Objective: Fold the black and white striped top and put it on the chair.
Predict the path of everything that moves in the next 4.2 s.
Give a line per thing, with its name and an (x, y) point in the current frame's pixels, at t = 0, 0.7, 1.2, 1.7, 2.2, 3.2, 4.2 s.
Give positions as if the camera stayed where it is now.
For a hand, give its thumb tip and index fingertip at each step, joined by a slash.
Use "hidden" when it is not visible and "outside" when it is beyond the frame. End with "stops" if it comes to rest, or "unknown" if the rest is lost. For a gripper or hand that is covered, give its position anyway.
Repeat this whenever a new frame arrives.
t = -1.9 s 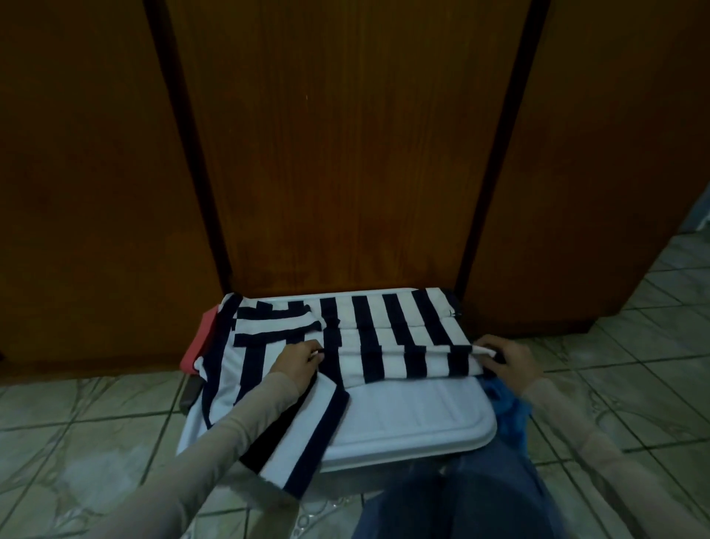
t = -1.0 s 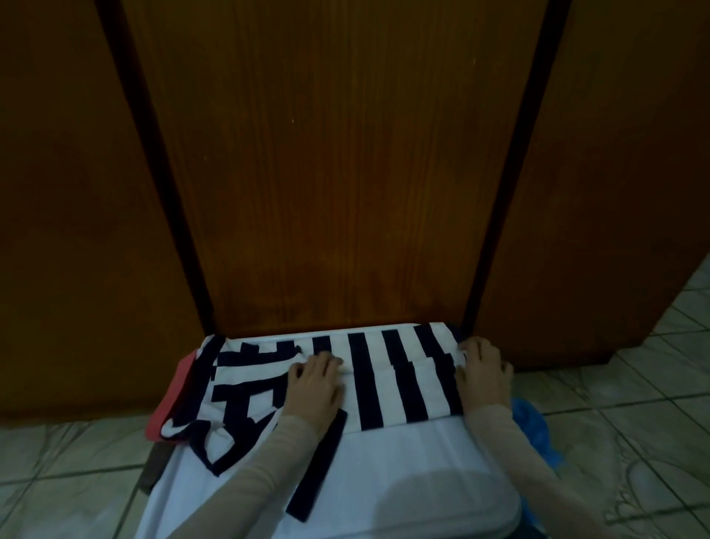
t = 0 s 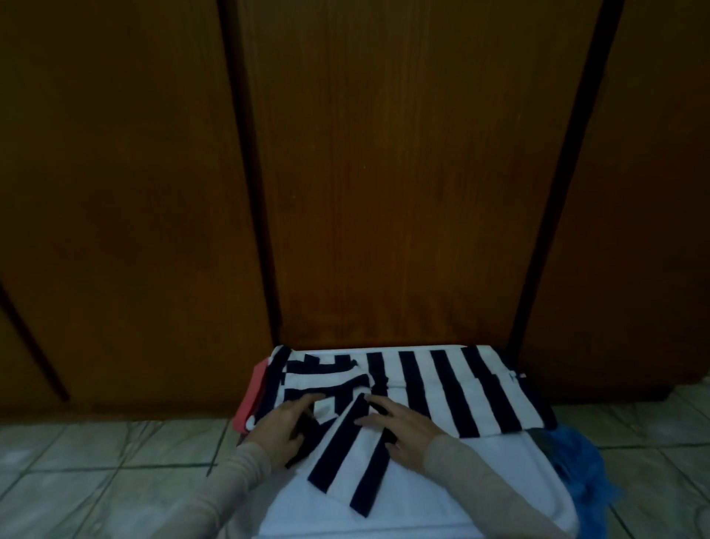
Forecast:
black and white striped top with pink collar: (386, 396) (395, 394) (404, 393) (404, 393) (407, 393) (399, 395) (381, 399)
left hand: (296, 429)/(324, 391) (304, 424)/(310, 415) (281, 390)/(283, 393) (272, 391)/(278, 391) (290, 377)/(286, 359) (334, 409)/(331, 374) (445, 400)/(444, 373)
right hand: (386, 438)/(354, 415) (362, 419)/(337, 407) (342, 370)/(340, 352) (355, 404)/(337, 403) (356, 400)/(355, 398) (428, 400)/(433, 370) (499, 370)/(513, 374)

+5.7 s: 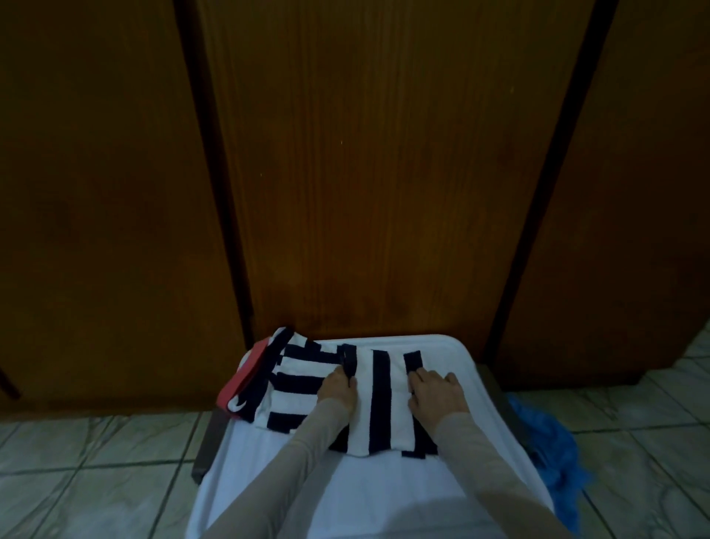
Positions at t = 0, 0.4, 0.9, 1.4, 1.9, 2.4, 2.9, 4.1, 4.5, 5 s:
black and white striped top with pink collar: (353, 398) (378, 432) (381, 445) (375, 450) (374, 430) (376, 415) (371, 414) (372, 419) (370, 406) (369, 408)
left hand: (350, 372)/(344, 373) (386, 408)/(385, 411) (360, 426)/(357, 421) (343, 433)/(343, 432) (348, 382)/(354, 378) (332, 336)/(334, 339) (323, 337)/(324, 333) (331, 450)/(338, 404) (317, 395)/(316, 420) (315, 383)/(302, 374)
right hand: (412, 397)/(412, 381) (417, 462)/(428, 479) (415, 465)/(422, 430) (372, 431)/(374, 401) (372, 400)/(368, 392) (375, 339)/(374, 335) (389, 340)/(373, 330) (422, 427)/(404, 401) (420, 391)/(422, 410) (417, 386)/(428, 365)

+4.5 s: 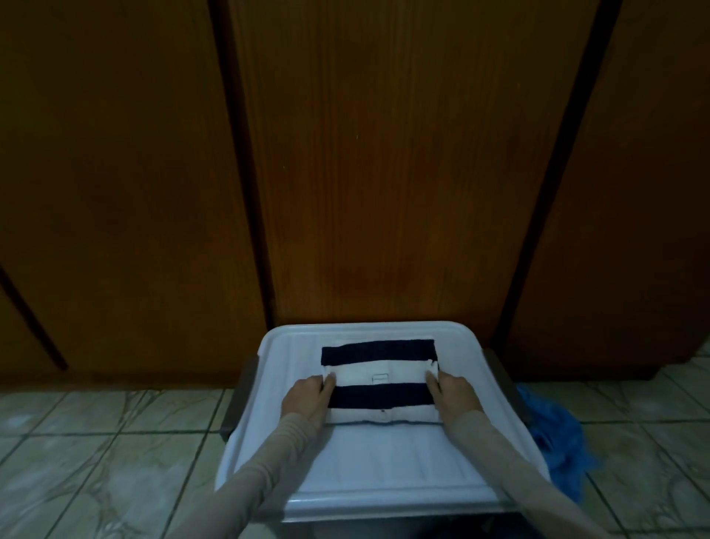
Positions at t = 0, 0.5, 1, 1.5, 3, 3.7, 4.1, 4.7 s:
black and white striped top with pink collar: (380, 382) (380, 384) (381, 390) (378, 387) (416, 386) stops
left hand: (332, 369)/(330, 393) (330, 359)/(318, 351) (365, 365)/(363, 342) (356, 360)/(360, 342) (364, 360)/(354, 358) (372, 361)/(365, 351) (403, 369)/(391, 344) (392, 377)/(374, 355)
right hand: (427, 369)/(429, 388) (424, 365)/(435, 346) (381, 363)/(393, 344) (379, 365)/(382, 342) (463, 358)/(470, 375) (457, 363)/(470, 354) (429, 370)/(448, 349) (446, 377)/(474, 360)

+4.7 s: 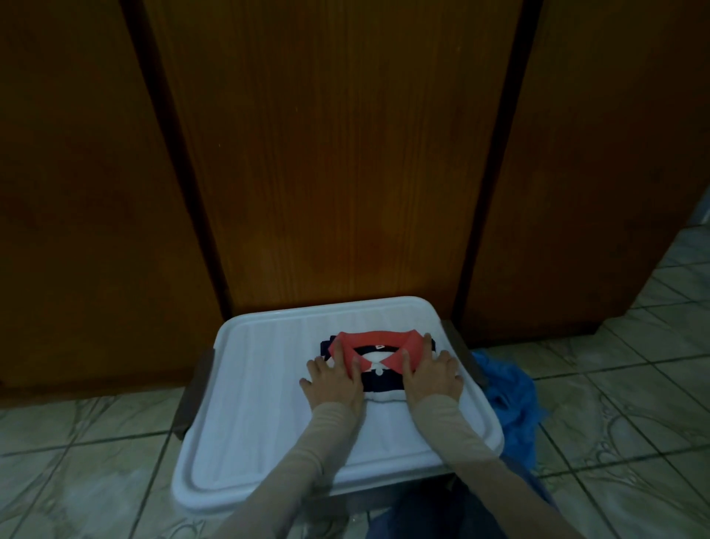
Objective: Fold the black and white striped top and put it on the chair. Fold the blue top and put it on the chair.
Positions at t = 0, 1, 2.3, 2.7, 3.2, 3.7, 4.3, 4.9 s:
black and white striped top with pink collar: (379, 366) (514, 307) outside outside outside stops
blue polo shirt: (511, 402) (511, 402) (511, 402) (511, 402) (511, 402) (511, 402) (498, 402) (569, 372)
left hand: (353, 357)/(335, 336) (505, 289)/(492, 262) outside outside outside (564, 336)/(562, 332) (512, 380)/(506, 382) (546, 340)/(540, 306)
right hand: (406, 350)/(432, 332) (595, 285)/(606, 261) unknown

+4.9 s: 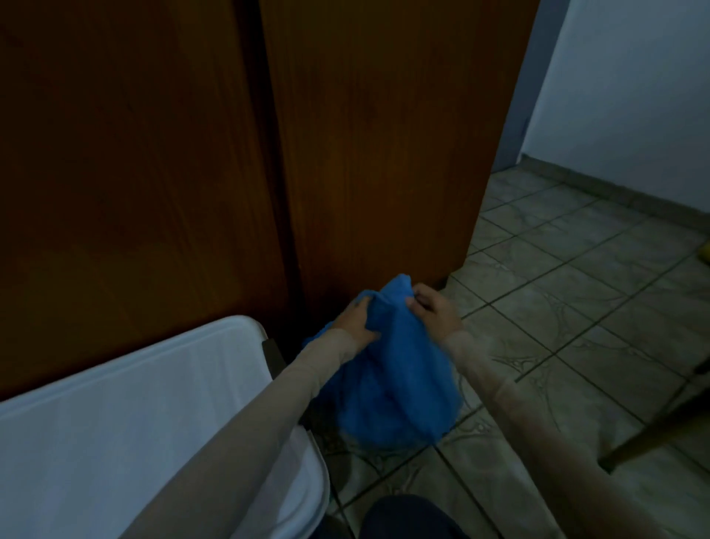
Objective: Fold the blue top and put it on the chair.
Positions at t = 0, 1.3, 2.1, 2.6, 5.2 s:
blue polo shirt: (394, 372) (396, 380) (505, 327) (565, 345) outside
left hand: (380, 330)/(373, 291) (290, 225)/(295, 162) (416, 385)/(421, 271) (406, 250)/(418, 240) unknown
right hand: (406, 299)/(405, 306) (455, 163)/(450, 162) (596, 98)/(607, 36) (692, 87)/(685, 57) (146, 367)/(164, 330)

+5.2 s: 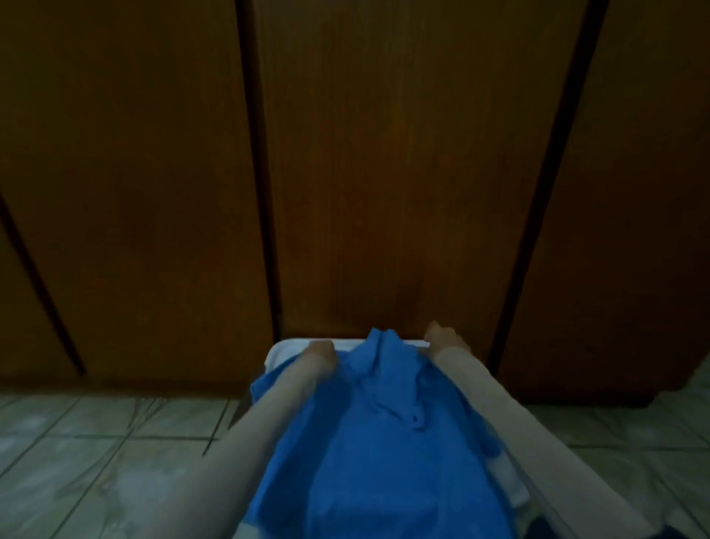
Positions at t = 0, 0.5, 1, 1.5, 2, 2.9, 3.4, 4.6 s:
right hand: (423, 347)/(431, 331) (399, 373)/(402, 373) (397, 393)/(403, 375) (385, 389)/(395, 390) (396, 392)/(408, 386) (408, 394)/(409, 393) (401, 399)/(404, 396) (403, 395)/(399, 393)

